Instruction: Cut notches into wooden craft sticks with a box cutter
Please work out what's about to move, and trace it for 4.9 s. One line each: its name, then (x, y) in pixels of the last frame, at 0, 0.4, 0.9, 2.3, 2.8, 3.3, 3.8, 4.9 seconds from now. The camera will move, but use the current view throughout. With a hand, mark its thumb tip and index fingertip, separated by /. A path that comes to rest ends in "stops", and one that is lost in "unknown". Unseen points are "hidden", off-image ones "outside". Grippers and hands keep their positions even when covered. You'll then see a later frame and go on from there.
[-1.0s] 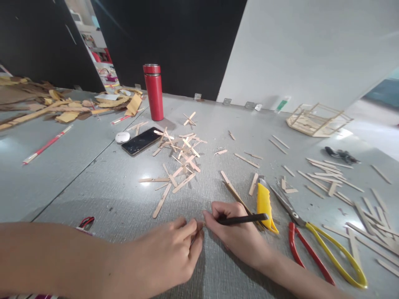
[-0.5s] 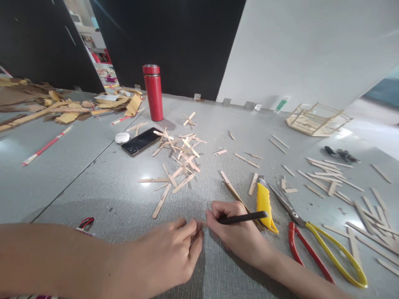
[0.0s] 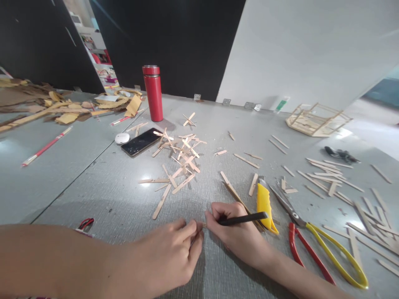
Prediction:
black pen: (242, 218) (243, 218) (257, 209) (246, 223) (264, 229) (260, 233) (262, 232) (258, 222)
marked wooden craft stick: (204, 225) (205, 225) (210, 225) (204, 226) (205, 232) (210, 238) (196, 207) (209, 216)
left hand: (184, 250)/(200, 237) (184, 250)/(200, 238) (188, 249)/(199, 236) (189, 245)/(198, 234) (181, 224)/(183, 233) (185, 239)/(200, 232) (182, 234)/(196, 230) (188, 248)/(204, 234)
right hand: (207, 214)/(227, 227) (207, 212)/(226, 225) (216, 197)/(229, 218) (204, 212)/(223, 230) (221, 200)/(217, 211) (220, 198)/(219, 201) (221, 197)/(221, 204) (211, 206)/(226, 223)

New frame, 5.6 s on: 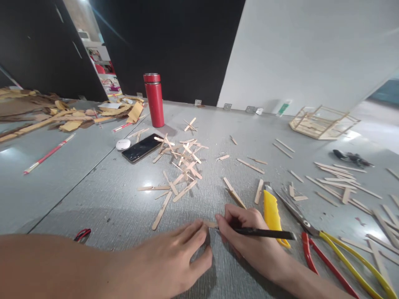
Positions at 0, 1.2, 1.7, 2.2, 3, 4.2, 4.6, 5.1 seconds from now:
black pen: (261, 233) (256, 228) (267, 221) (258, 226) (258, 228) (262, 233) (253, 225) (253, 224)

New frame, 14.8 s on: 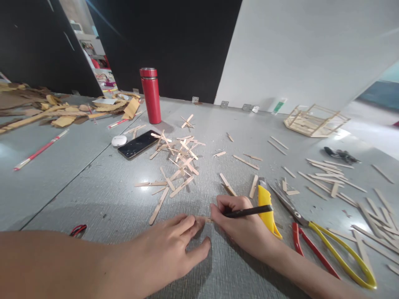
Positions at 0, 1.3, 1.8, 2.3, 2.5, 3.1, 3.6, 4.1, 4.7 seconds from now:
black pen: (244, 212) (243, 209) (242, 212) (244, 211) (246, 211) (244, 210) (243, 211) (243, 211) (253, 208)
right hand: (213, 207)/(231, 221) (205, 204)/(221, 222) (208, 207)/(225, 223) (209, 210)/(226, 224) (207, 208)/(223, 223) (204, 207)/(221, 222) (204, 207)/(222, 222) (207, 206)/(224, 224) (211, 204)/(226, 220)

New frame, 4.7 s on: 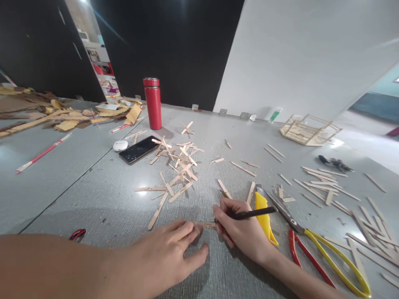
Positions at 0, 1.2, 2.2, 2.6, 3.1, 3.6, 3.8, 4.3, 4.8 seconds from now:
black pen: (249, 214) (198, 178) stops
marked wooden craft stick: (208, 225) (209, 226) (204, 243) (206, 238) (204, 230) (204, 228) stops
slim gold box cutter: (227, 195) hidden (242, 218) (243, 219) (247, 239) (249, 236) stops
left hand: (184, 257)/(201, 246) (184, 248)/(190, 245) (195, 265)/(211, 243) (196, 275)/(210, 247) (195, 270)/(215, 245) (193, 276)/(214, 245) (193, 275)/(215, 244) (198, 269)/(218, 241) (198, 267)/(221, 243)
right hand: (209, 209)/(223, 225) (268, 168)/(225, 168) (232, 203)/(230, 203) (238, 199)/(230, 204) (213, 219)/(215, 228) (209, 218)/(215, 230) (208, 218)/(216, 230) (209, 209)/(217, 233) (209, 209)/(217, 232)

